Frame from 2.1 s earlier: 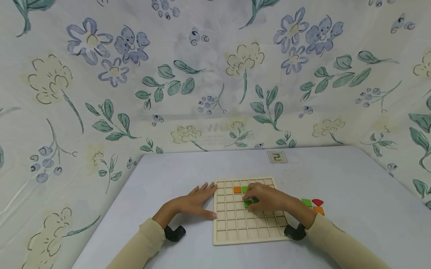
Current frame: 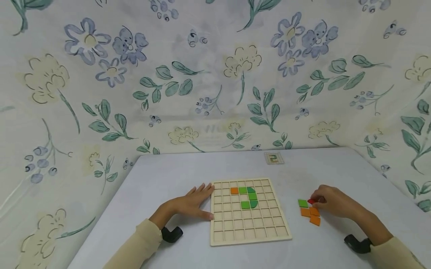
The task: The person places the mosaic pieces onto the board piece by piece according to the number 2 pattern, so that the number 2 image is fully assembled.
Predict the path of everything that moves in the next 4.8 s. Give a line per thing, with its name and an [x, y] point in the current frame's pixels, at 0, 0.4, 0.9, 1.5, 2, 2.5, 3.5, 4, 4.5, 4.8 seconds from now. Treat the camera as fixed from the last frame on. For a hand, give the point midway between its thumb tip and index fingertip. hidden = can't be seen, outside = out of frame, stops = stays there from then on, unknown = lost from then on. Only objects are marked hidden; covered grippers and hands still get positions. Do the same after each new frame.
red quarter-circle tile: [312, 201] [312, 200] [312, 199] [302, 198] [285, 195] [269, 192] [239, 199] [236, 205] stops
right hand: [299, 203] [299, 202] [299, 201] [289, 201] [273, 197] [257, 194] [228, 201] [224, 206] stops

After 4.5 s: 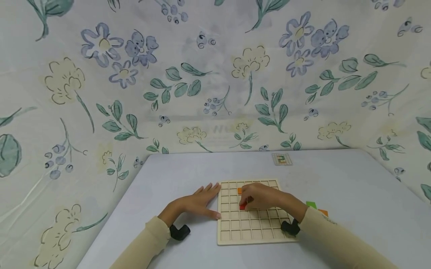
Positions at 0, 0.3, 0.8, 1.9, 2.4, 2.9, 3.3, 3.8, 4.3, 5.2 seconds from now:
right hand: [231, 208] [231, 208] [231, 207] [231, 208] [232, 206] [250, 201] [274, 199] [293, 196] [297, 203] [295, 205]

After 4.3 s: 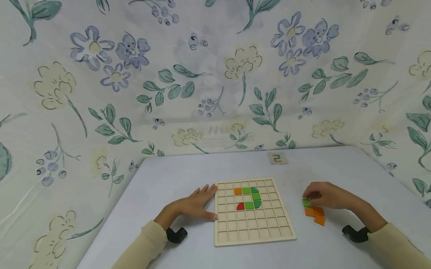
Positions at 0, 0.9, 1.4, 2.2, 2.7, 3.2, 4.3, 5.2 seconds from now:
light green square tile: [306, 203] [305, 202] [305, 202] [305, 202] [306, 199] [302, 197] [269, 197] [252, 206]
right hand: [293, 202] [292, 204] [291, 204] [292, 203] [293, 201] [288, 197] [258, 198] [241, 209]

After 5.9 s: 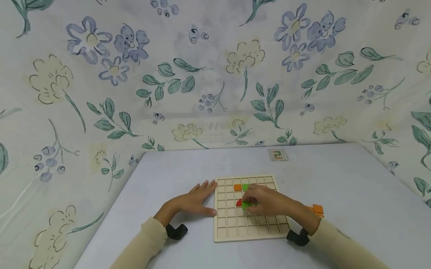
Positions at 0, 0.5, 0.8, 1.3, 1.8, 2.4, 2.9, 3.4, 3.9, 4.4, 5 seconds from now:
light green square tile: [246, 205] [241, 207] stops
right hand: [234, 206] [229, 208] [228, 209] [228, 210] [228, 212] [230, 213] [229, 208] [262, 196] [291, 195] [302, 206] [302, 209]

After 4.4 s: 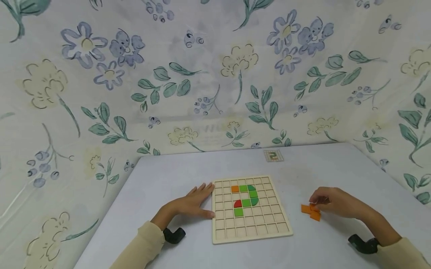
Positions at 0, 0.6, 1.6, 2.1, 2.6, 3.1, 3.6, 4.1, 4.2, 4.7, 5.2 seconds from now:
orange square tile: [315, 208] [314, 207] [315, 205] [314, 205] [314, 205] [313, 201] [309, 201] [302, 199] [301, 198] [284, 197] [272, 198]
right hand: [299, 205] [299, 208] [300, 207] [300, 206] [299, 206] [297, 203] [293, 203] [288, 201] [287, 200] [271, 197] [259, 199]

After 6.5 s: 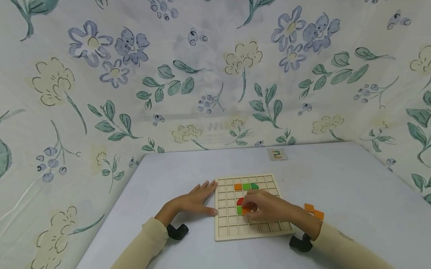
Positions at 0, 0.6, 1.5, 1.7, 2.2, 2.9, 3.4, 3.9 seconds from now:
orange square tile: [246, 211] [242, 215] [242, 219] stops
right hand: [233, 212] [230, 215] [229, 219] [229, 219] [230, 220] [230, 219] [229, 219] [243, 209]

